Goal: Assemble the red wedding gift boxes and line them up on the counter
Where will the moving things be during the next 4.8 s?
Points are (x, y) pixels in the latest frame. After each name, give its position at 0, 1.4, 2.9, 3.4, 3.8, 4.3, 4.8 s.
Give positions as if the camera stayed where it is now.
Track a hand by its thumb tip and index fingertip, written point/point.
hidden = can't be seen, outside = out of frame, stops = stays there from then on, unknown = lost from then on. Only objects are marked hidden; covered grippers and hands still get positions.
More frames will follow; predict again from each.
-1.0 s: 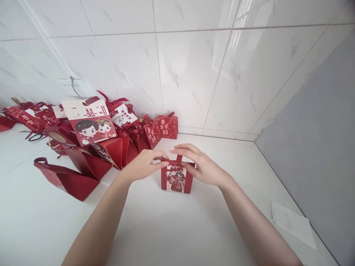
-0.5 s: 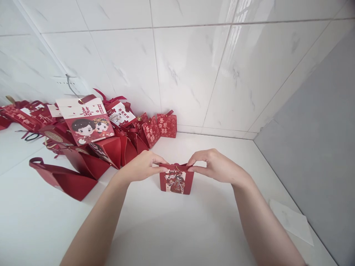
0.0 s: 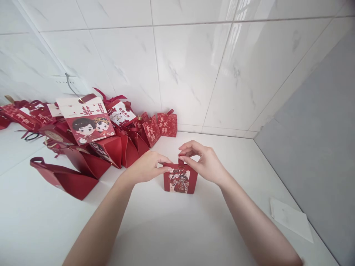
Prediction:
red gift box with full-length bride and groom picture: (180, 178) (165, 151) (168, 148) (178, 188) (181, 195) (178, 190) (182, 200)
left hand: (173, 168)/(175, 171) (162, 201)/(181, 199) unknown
right hand: (183, 158)/(181, 151) (204, 190)/(205, 208) (196, 182)/(190, 167) (187, 162)/(188, 169) (189, 172)/(190, 178) (182, 169)/(183, 173) unknown

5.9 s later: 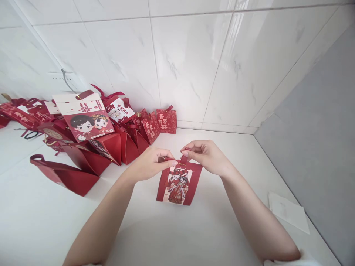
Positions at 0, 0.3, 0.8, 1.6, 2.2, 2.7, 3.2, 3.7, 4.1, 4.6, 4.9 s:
red gift box with full-length bride and groom picture: (179, 183) (180, 175) (180, 174) (181, 172) (184, 178) (182, 169) (176, 150) (175, 148) (177, 152) (178, 160) (179, 160)
left hand: (177, 162)/(175, 167) (180, 169)/(178, 167) (179, 168)/(167, 171) (181, 165)/(180, 160) (186, 170)/(183, 173) (178, 162)/(180, 151) (166, 148)/(165, 144) (165, 148)/(169, 145) (166, 151)/(173, 146) (165, 162)/(169, 157) (166, 164)/(170, 160)
right hand: (183, 153)/(182, 155) (180, 156)/(178, 159) (179, 163)/(182, 168) (191, 150)/(183, 148) (190, 156)/(180, 159) (193, 152)/(187, 146) (187, 145)/(185, 143) (190, 146)/(182, 148) (191, 156)/(189, 158) (192, 165)/(190, 166) (194, 164)/(190, 165)

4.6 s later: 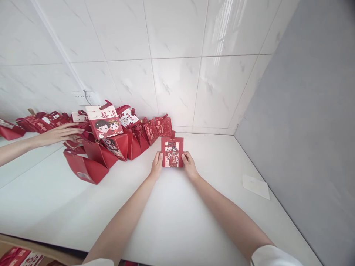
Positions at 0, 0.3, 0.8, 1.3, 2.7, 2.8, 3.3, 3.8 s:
left hand: (163, 153)/(166, 151) (164, 155)/(167, 154) (160, 154)/(164, 154) (157, 154)/(162, 155) (170, 165)/(169, 170) (170, 165)/(169, 171) (169, 165)/(165, 173) (162, 160)/(161, 159)
right hand: (183, 154)/(182, 157) (184, 154)/(182, 156) (180, 156)/(178, 157) (178, 157)/(179, 160) (180, 162)/(179, 166) (181, 163)/(179, 166) (181, 161)/(182, 168) (185, 155)/(186, 152)

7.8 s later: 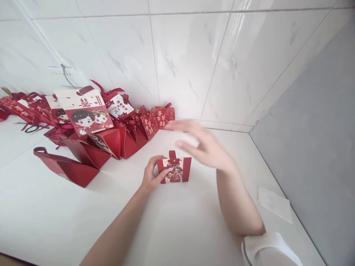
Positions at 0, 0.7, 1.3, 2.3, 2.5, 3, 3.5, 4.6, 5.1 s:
red gift box with full-length bride and groom picture: (175, 170) (172, 167) (169, 162) (157, 160) (155, 160) (163, 162) (168, 166) (168, 169) (169, 172)
left hand: (166, 169)/(165, 158) (165, 167)/(164, 160) (165, 166)/(160, 154) (135, 147)/(136, 138) (147, 155)/(147, 136) (155, 155)/(150, 150) (158, 162)/(158, 154) (161, 162)/(161, 161) (166, 166)/(165, 164)

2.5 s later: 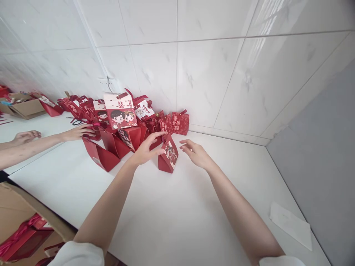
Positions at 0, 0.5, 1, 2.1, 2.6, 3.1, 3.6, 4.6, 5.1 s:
red gift box with full-length bride and groom picture: (168, 155) (175, 158) (179, 163) (178, 166) stops
left hand: (163, 148)/(165, 133) (169, 149)/(166, 145) (171, 155)/(172, 150) (174, 157)/(173, 156) (177, 160)/(176, 159) (174, 154)/(174, 157) unknown
right hand: (184, 149)/(180, 144) (181, 149)/(172, 136) (187, 152)/(180, 148) (180, 151)/(177, 156) (182, 157)/(180, 158) (183, 155)/(182, 159) (180, 157)/(179, 150) (187, 153)/(176, 146) (190, 158)/(176, 145)

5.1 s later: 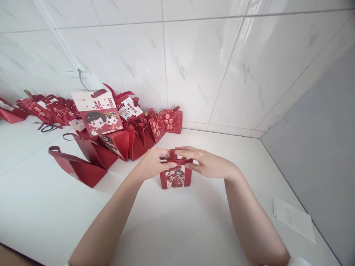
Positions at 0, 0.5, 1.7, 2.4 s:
red gift box with full-length bride and groom picture: (176, 174) (174, 176) (159, 177) (115, 201)
left hand: (175, 164)/(177, 163) (176, 165)/(174, 166) (152, 165)/(145, 171) (101, 185)/(109, 182)
right hand: (190, 165)/(172, 153) (181, 161)/(182, 158) (195, 171)/(188, 156) (182, 185)/(178, 176)

